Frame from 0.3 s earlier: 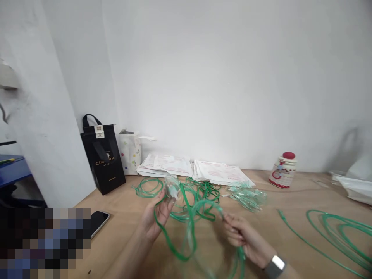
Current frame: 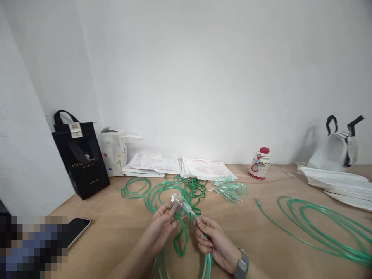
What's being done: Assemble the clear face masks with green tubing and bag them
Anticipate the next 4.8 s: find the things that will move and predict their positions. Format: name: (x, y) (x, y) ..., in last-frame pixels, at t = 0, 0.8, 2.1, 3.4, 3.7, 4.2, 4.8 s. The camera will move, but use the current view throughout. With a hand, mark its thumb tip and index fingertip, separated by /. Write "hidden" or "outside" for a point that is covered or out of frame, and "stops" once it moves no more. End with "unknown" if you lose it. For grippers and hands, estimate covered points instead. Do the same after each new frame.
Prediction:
clear face mask with green strap: (180, 205) (182, 228) (174, 214) (178, 221) (178, 221) (178, 227) (180, 229)
coil of green tubing: (185, 252) (189, 249) (189, 242) (192, 243) (193, 243) (195, 247) (197, 246)
left hand: (176, 208)/(175, 204) (184, 215)/(182, 217) (173, 204)/(175, 204) (180, 210)/(180, 213) (179, 210)/(180, 214) (188, 222)/(185, 226) (192, 228)/(184, 233)
right hand: (196, 221)/(200, 227) (199, 219)/(202, 225) (201, 215)/(205, 220) (199, 220)/(206, 222) (198, 222)/(205, 224) (197, 225)/(203, 227) (197, 228)/(203, 230)

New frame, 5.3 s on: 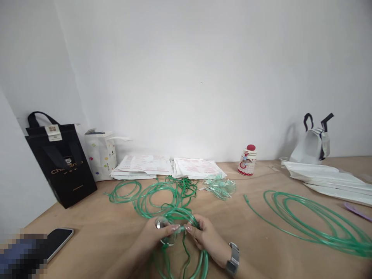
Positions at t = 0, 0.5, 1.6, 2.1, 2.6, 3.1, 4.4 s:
clear face mask with green strap: (168, 230) (171, 213) (187, 133) (164, 162) (167, 159) (158, 165) (256, 148)
coil of green tubing: (182, 246) (181, 242) (184, 170) (168, 174) (175, 172) (164, 172) (265, 164)
left hand: (177, 225)/(171, 230) (165, 208)/(171, 209) (165, 159)/(172, 160) (143, 155)/(145, 162) (147, 154)/(153, 161) (135, 153)/(138, 165) (193, 174)/(192, 170)
right hand: (184, 223)/(190, 228) (189, 218)/(190, 221) (207, 146)/(208, 156) (188, 155)/(182, 160) (190, 157)/(187, 155) (186, 157)/(182, 159) (284, 147)/(278, 142)

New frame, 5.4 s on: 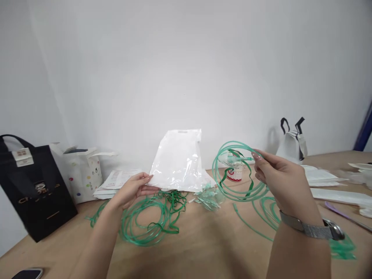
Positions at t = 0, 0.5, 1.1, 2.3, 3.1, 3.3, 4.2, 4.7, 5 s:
clear face mask with green strap: (231, 158) (210, 163) (207, 166) hidden (181, 152) (171, 159) (169, 192) (170, 210) (177, 196)
coil of green tubing: (239, 171) (221, 177) (216, 179) (186, 227) (186, 164) (178, 168) (187, 218) (184, 218) (188, 212)
clear and white packaging pouch: (179, 163) (156, 242) (158, 237) (155, 209) (167, 235) (162, 231) (132, 235) stops
left hand: (153, 176)/(153, 181) (132, 217)/(131, 216) (161, 201)/(160, 197) (154, 196)/(153, 186) (164, 197)/(162, 192) (161, 194)/(159, 188) (148, 189)/(145, 200) (151, 192)/(154, 195) (147, 188)/(150, 192)
right hand: (252, 155)/(248, 151) (230, 158)/(225, 153) (223, 158)/(219, 156) (170, 202)/(173, 205) (213, 149)/(204, 150) (203, 153)/(195, 154) (195, 190)/(188, 195) (187, 189)/(180, 192) (189, 173)/(185, 179)

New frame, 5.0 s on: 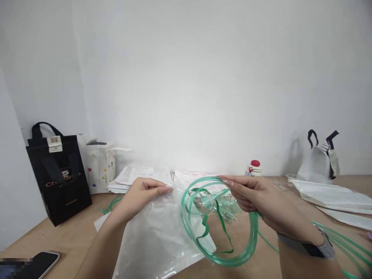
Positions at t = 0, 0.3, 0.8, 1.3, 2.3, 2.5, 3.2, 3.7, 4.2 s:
clear face mask with green strap: (206, 201) (193, 216) (185, 208) (181, 208) (184, 218) (179, 226) (179, 226) (176, 228) hidden
coil of green tubing: (219, 221) (210, 229) (198, 221) (183, 211) (183, 219) (174, 229) (170, 230) (167, 234) hidden
clear and white packaging pouch: (158, 235) (155, 234) (155, 217) (152, 225) (164, 227) (164, 235) (168, 227) (167, 229) (150, 160)
left hand: (171, 188)/(172, 193) (176, 192)/(178, 196) (176, 189)/(179, 191) (174, 185)/(176, 185) (180, 188)/(183, 189) (179, 188)/(183, 187) (182, 188)/(185, 190) (178, 196)/(178, 188) (151, 168)/(154, 157)
right hand: (222, 179)/(213, 184) (209, 193)/(203, 206) (196, 191)/(191, 192) (186, 192)/(179, 184) (196, 198)/(181, 203) (184, 204)/(172, 202) (176, 203)/(168, 210) (191, 192)/(181, 192) (262, 164)/(246, 166)

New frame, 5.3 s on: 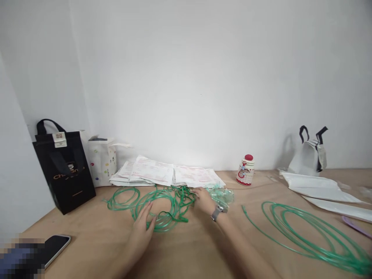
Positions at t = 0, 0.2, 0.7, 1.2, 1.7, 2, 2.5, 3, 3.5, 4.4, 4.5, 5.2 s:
clear face mask: hidden (210, 195) (196, 207) (162, 228) (158, 227) (167, 225) (161, 227) (166, 250) (165, 243) (162, 232) stops
green elastic strap: (177, 215) (177, 215) (177, 215) (182, 219) (197, 210) (202, 210) (199, 211) (179, 231) (170, 242) (186, 256) (187, 258) (185, 251)
left hand: (154, 216)/(154, 204) (157, 224)/(160, 209) (163, 222)/(175, 225) (158, 216)/(162, 219) (160, 217)/(159, 223) (170, 230)/(164, 230) (168, 227)/(164, 226) (171, 226)/(174, 244) (172, 231)/(167, 247) (170, 230)/(161, 213) (168, 227)/(158, 216) (160, 221)/(159, 217)
right hand: (190, 193)/(190, 189) (202, 200)/(203, 193) (203, 206)/(195, 200) (184, 217)/(186, 219) (210, 197)/(210, 194) (177, 234)/(173, 216) (195, 212)/(197, 214) (175, 232)/(174, 241) (178, 232)/(172, 219) (182, 227)/(181, 225) (180, 233)/(178, 228) (199, 232)/(198, 222)

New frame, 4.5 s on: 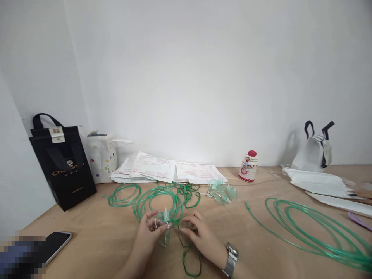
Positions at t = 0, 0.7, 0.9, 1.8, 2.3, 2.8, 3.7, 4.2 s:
clear face mask: (163, 227) (163, 225) (162, 222) (168, 225) (174, 227) (173, 226) (170, 230) (173, 229)
green elastic strap: (191, 254) (188, 247) (188, 247) (195, 250) (182, 261) (187, 260) (184, 260) (187, 258)
left hand: (170, 223)/(160, 211) (162, 217)/(161, 213) (163, 216)/(159, 213) (165, 218)/(164, 221) (172, 223)/(172, 228) (171, 223)/(172, 223) (168, 220)/(166, 224) (167, 218)/(169, 219)
right hand: (183, 229)/(180, 224) (202, 227)/(200, 218) (198, 228)/(202, 226) (193, 210)/(193, 213) (170, 237)/(179, 244) (179, 227)/(183, 235) (176, 235)/(180, 242) (181, 225)/(184, 233)

